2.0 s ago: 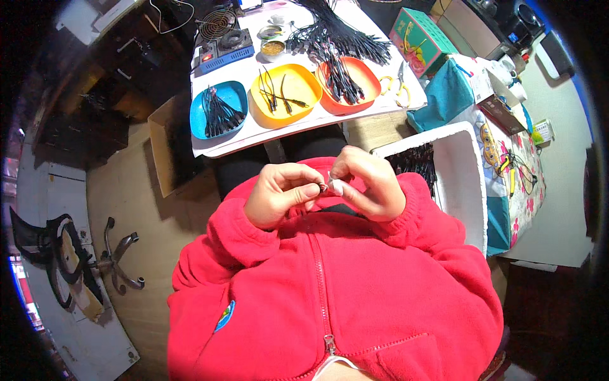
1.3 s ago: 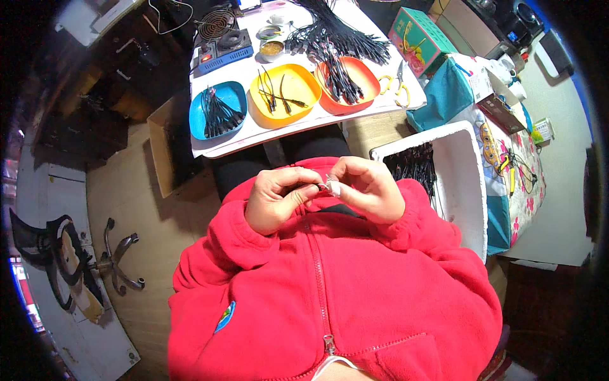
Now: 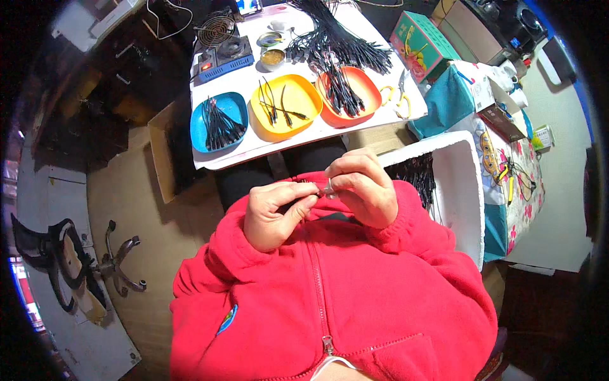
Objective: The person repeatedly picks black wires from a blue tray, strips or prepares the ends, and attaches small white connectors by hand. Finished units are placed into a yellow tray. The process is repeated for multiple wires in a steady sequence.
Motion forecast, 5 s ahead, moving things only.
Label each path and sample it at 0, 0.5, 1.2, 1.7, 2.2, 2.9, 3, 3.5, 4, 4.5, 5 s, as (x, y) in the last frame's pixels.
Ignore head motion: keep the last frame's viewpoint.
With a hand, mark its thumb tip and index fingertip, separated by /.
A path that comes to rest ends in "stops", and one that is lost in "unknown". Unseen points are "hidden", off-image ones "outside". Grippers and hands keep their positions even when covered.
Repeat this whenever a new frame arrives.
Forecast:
black multi-lead cable assembly: (314, 194) (257, 88) (235, 129) (223, 154) (196, 151) (192, 162) (193, 164) (214, 79) (349, 132) (501, 211) hidden
left hand: (313, 199)/(318, 190) (260, 90)/(260, 87) (264, 62)/(265, 61) (259, 60)/(258, 58) (218, 53)/(218, 49) (223, 54)/(224, 51) (223, 54)/(224, 51) (223, 52)/(225, 51) (360, 84)/(363, 68) (267, 143)/(272, 121) (211, 128)/(210, 125)
right hand: (331, 195)/(332, 185) (328, 138)/(324, 124) (321, 136)/(314, 126) (321, 144)/(313, 133) (317, 149)/(310, 138) (317, 145)/(310, 136) (318, 147)/(310, 137) (307, 147)/(298, 136) (358, 175)/(334, 160) (498, 226)/(488, 226) (418, 187)/(422, 185)

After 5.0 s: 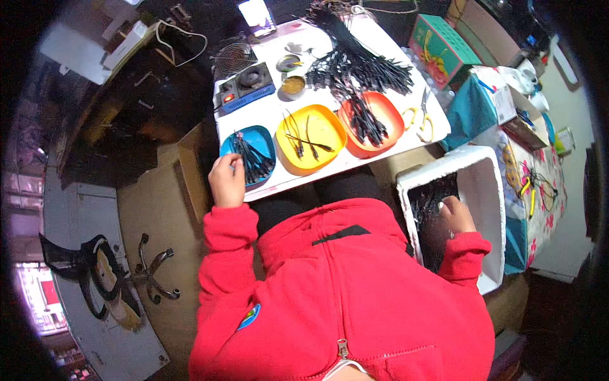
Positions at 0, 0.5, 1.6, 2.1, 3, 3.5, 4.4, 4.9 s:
short black connector cable: (297, 132) (297, 132) (287, 175) (304, 186) (305, 226) (304, 227) (297, 231) (296, 244)
short black connector cable: hidden hidden (280, 175) (301, 184) (305, 226) (304, 232) (295, 231) (296, 240)
left hand: (240, 161)/(239, 158) (241, 138)/(236, 143) (274, 170)/(275, 163) (302, 187)/(302, 181) (303, 212)/(310, 200) (305, 208)/(305, 201) (295, 209)/(299, 203) (300, 218)/(311, 216)
right hand: (441, 206)/(446, 203) (334, 150)/(340, 150) (291, 184)/(290, 181) (314, 183)/(314, 176) (318, 197)/(317, 193) (323, 193)/(316, 189) (316, 209)/(316, 203) (314, 206)/(310, 201)

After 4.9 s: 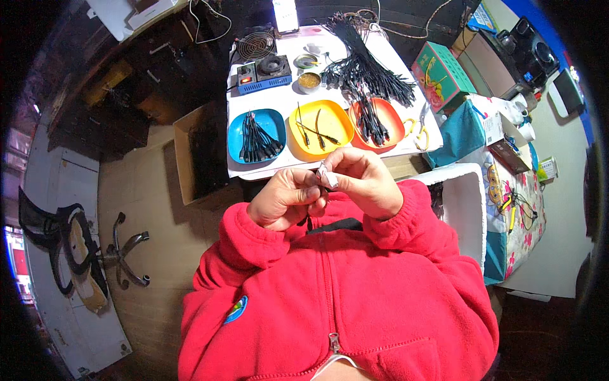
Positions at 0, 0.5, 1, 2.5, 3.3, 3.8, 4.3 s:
short black connector cable: (310, 210) (306, 207) (318, 180) (324, 167) (327, 170) (330, 174) (333, 173)
short black connector cable: (307, 210) (303, 208) (315, 180) (321, 167) (324, 170) (327, 174) (331, 173)
left hand: (314, 188)/(323, 189) (312, 186)/(321, 181) (315, 182)/(321, 172) (319, 149)/(324, 138) (325, 166)/(331, 159) (333, 180)/(340, 181) (329, 172)/(337, 175)
right hand: (331, 176)/(326, 172) (328, 176)/(320, 169) (330, 165)/(329, 164) (328, 160)/(331, 155) (340, 158)/(340, 156) (343, 166)/(337, 166) (336, 159)/(329, 160)

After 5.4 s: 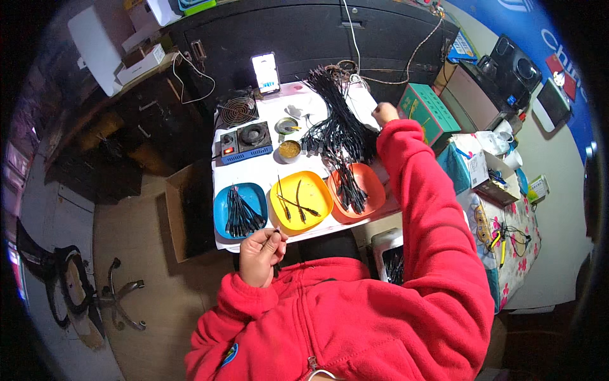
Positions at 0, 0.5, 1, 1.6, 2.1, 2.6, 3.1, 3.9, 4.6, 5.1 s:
short black connector cable: (277, 250) (311, 221) (265, 235) (291, 282) (277, 312) (300, 310) (313, 297) (318, 277) (317, 284) (316, 288)
short black connector cable: (275, 251) (306, 223) (262, 241) (289, 284) (274, 314) (295, 314) (311, 298) (317, 277) (315, 284) (314, 288)
long black USB cable: hidden (354, 148) (257, 195) (312, 267) (283, 346) (302, 349) (327, 317) (326, 293) (325, 295) (325, 298)
left hand: (277, 234)/(284, 239) (304, 191)/(314, 190) (263, 207)/(274, 211) (295, 279)/(299, 274) (277, 310)/(287, 308) (299, 296)/(310, 293) (315, 289)/(325, 287) (318, 279)/(326, 281) (319, 283)/(324, 283) (316, 294)/(320, 294)
right hand: (370, 112)/(374, 113) (364, 127)/(364, 131) (295, 266)/(295, 259) (332, 260)/(329, 257) (332, 313)/(331, 296) (329, 293)/(329, 289) (334, 282)/(332, 277) (324, 270)/(317, 256) (319, 272)/(329, 273) (338, 289)/(333, 277)

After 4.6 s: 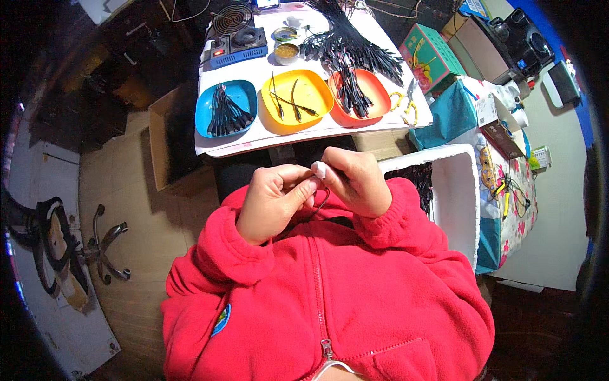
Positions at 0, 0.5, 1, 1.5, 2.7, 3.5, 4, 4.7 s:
short black connector cable: (314, 183) (313, 191) (320, 184) (308, 186) (310, 206) (313, 213) (316, 205) (313, 202)
short black connector cable: (313, 183) (311, 191) (318, 184) (306, 187) (307, 208) (312, 214) (314, 205) (311, 203)
long black USB cable: (324, 201) (324, 205) (324, 204) (318, 208) (320, 217) (318, 215) (318, 216) (322, 212)
left hand: (317, 182)/(323, 184) (313, 198)/(318, 200) (311, 195)/(316, 179) (306, 189)/(308, 184) (308, 203)/(314, 197) (304, 203)/(314, 200) (312, 205)/(318, 198) (312, 199)/(320, 199)
right hand: (318, 169)/(330, 174) (341, 193)/(336, 171) (329, 186)/(332, 181) (329, 188)/(331, 177) (330, 202)/(331, 190) (338, 210)/(333, 195) (330, 196)/(324, 195) (334, 198)/(331, 189)

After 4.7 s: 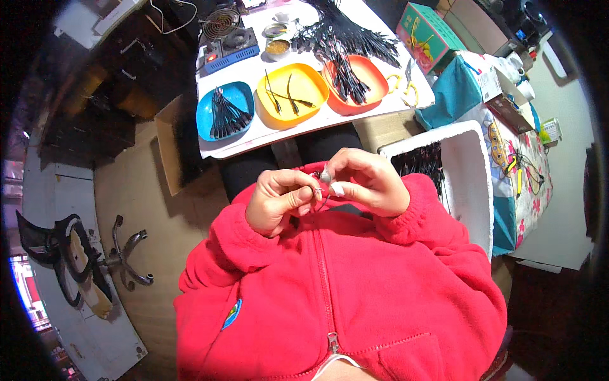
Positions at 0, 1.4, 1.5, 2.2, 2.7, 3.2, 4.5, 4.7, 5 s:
short black connector cable: (312, 193) hidden hidden hidden hidden hidden (467, 174) hidden hidden
short black connector cable: (310, 194) hidden hidden hidden hidden hidden (466, 172) hidden hidden
long black USB cable: (322, 203) (265, 134) (266, 138) (260, 132) (219, 132) (224, 137) (460, 196) hidden hidden
left hand: (311, 190)/(319, 190) (272, 50)/(270, 49) (271, 54)/(269, 53) (263, 51)/(262, 49) (221, 48)/(220, 43) (229, 48)/(228, 45) (265, 163)/(279, 145) (251, 170)/(263, 158) (208, 123)/(206, 125)
right hand: (332, 188)/(328, 179) (310, 111)/(302, 109) (312, 111)/(303, 110) (311, 116)/(304, 116) (310, 120)/(303, 119) (311, 118)/(304, 118) (458, 199)/(453, 207) (437, 185)/(441, 189) (399, 139)/(400, 139)

